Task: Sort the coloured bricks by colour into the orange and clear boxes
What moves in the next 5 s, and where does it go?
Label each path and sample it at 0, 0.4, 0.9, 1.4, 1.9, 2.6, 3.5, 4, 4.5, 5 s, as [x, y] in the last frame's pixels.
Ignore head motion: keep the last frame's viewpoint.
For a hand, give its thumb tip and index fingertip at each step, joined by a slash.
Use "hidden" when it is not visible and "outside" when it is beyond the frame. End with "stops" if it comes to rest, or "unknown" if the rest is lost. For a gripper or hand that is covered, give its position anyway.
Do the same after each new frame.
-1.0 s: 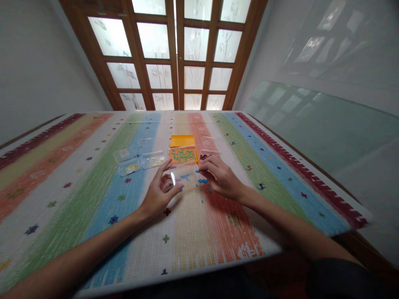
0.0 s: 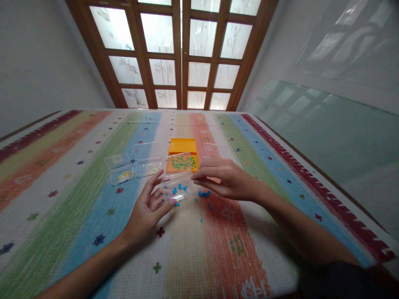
clear plastic box with hinged lid: [177, 184] [173, 179] [173, 179] [174, 181] [173, 181] [175, 183] [178, 185] [182, 187] [182, 187] [168, 175]
bunch of small blue bricks: [204, 194] [204, 194] [202, 193] [201, 193] [200, 193] [200, 193] [199, 178] [187, 186] [188, 184] hidden
left hand: [175, 197]/[163, 170] [170, 192]/[158, 168] [170, 194]/[159, 169] [170, 194]/[159, 168] [171, 194]/[161, 168] [172, 196]/[161, 169] [175, 197]/[165, 172] [179, 202]/[170, 175] [178, 202]/[169, 176] [167, 189]/[155, 167]
right hand: [197, 182]/[194, 185] [209, 201]/[204, 194] [205, 193]/[202, 200] [207, 187]/[204, 195] [206, 189]/[204, 195] [204, 191]/[199, 195] [203, 179]/[198, 175] [192, 187]/[186, 191] [194, 186]/[186, 187] [209, 188]/[205, 190]

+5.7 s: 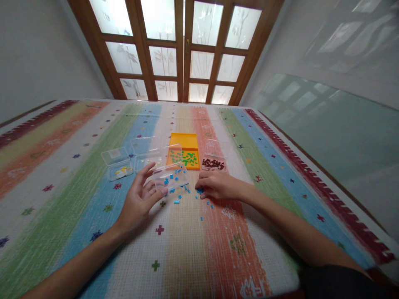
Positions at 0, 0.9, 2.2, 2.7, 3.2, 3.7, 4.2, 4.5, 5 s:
clear plastic box with hinged lid: [168, 173] [168, 173] [183, 186] [183, 186] [170, 173] [167, 170] [167, 172] [168, 173] [170, 177]
left hand: [167, 187]/[156, 164] [168, 187]/[156, 165] [179, 201]/[171, 175] [179, 200]/[170, 174] [169, 188]/[157, 165] [165, 186]/[153, 163] [165, 186]/[153, 163] [167, 188]/[155, 165] [169, 191]/[158, 167]

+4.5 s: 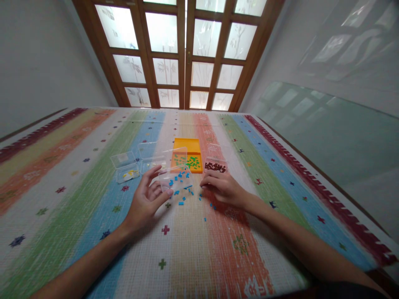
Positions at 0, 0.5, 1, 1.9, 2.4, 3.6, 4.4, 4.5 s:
left hand: [173, 189]/[161, 168] [175, 192]/[164, 170] [174, 191]/[163, 169] [170, 187]/[158, 166] [169, 186]/[158, 167] [166, 184]/[154, 164] stops
right hand: [204, 187]/[202, 190] [186, 181]/[183, 182] [189, 175]/[185, 176] [188, 192]/[186, 189] [187, 192]/[186, 191] [188, 194]/[187, 192] [189, 195]/[185, 198] [188, 196]/[184, 199]

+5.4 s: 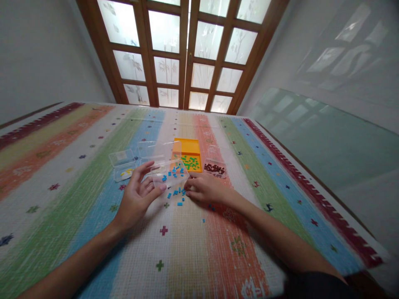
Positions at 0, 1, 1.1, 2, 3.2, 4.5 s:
clear plastic box with hinged lid: [168, 169] [169, 169] [169, 169] [169, 169] [169, 170] [182, 184]
left hand: [165, 184]/[154, 164] [165, 184]/[154, 164] [165, 184]/[154, 164] [165, 184]/[155, 164] [166, 185]/[155, 165] [180, 201]/[172, 177]
right hand: [187, 194]/[184, 192] [186, 192]/[185, 194] [186, 192]/[185, 193] [185, 198]/[184, 198] [186, 200]/[186, 198] [173, 190]/[174, 185]

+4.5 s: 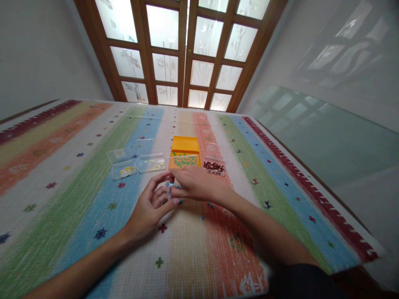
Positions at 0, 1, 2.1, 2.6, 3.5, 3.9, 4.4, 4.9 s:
clear plastic box with hinged lid: [181, 182] [173, 176] [172, 175] [174, 176] [170, 174] [170, 172] [167, 170] [184, 185]
left hand: [179, 198]/[171, 174] [172, 189]/[161, 168] [171, 187]/[161, 168] [172, 188]/[161, 169] [167, 184]/[157, 167] [167, 182]/[157, 167] [168, 184]/[157, 168] [179, 199]/[171, 177]
right hand: [172, 187]/[173, 182] [202, 198]/[199, 193] [198, 196]/[196, 197] [190, 181]/[189, 182] [201, 188]/[205, 189] [195, 194]/[195, 197] [199, 193]/[199, 195] [187, 183]/[184, 186]

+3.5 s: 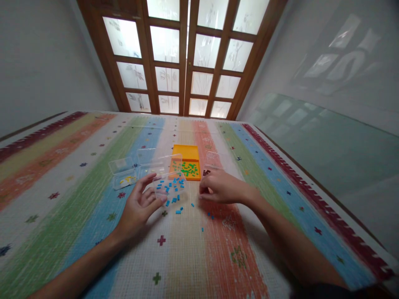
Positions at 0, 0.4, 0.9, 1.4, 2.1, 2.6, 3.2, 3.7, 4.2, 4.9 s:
clear plastic box with hinged lid: [169, 184] [169, 181] [166, 180] [183, 195] [183, 198] [183, 198] [170, 183] [167, 181] [167, 180] [164, 177]
left hand: [166, 195]/[156, 176] [166, 193]/[157, 177] [167, 194]/[156, 177] [178, 210]/[171, 187] [179, 213]/[172, 189] [178, 213]/[171, 188] [168, 196]/[160, 178] [166, 195]/[157, 177] [166, 194]/[157, 177] [162, 190]/[153, 174]
right hand: [201, 198]/[205, 199] [195, 204]/[195, 207] [199, 203]/[198, 205] [186, 192]/[183, 196] [186, 200]/[186, 201] [188, 197]/[186, 200] [190, 209]/[190, 211] [186, 210]/[187, 214] [185, 215]/[182, 213] [182, 201]/[179, 202]

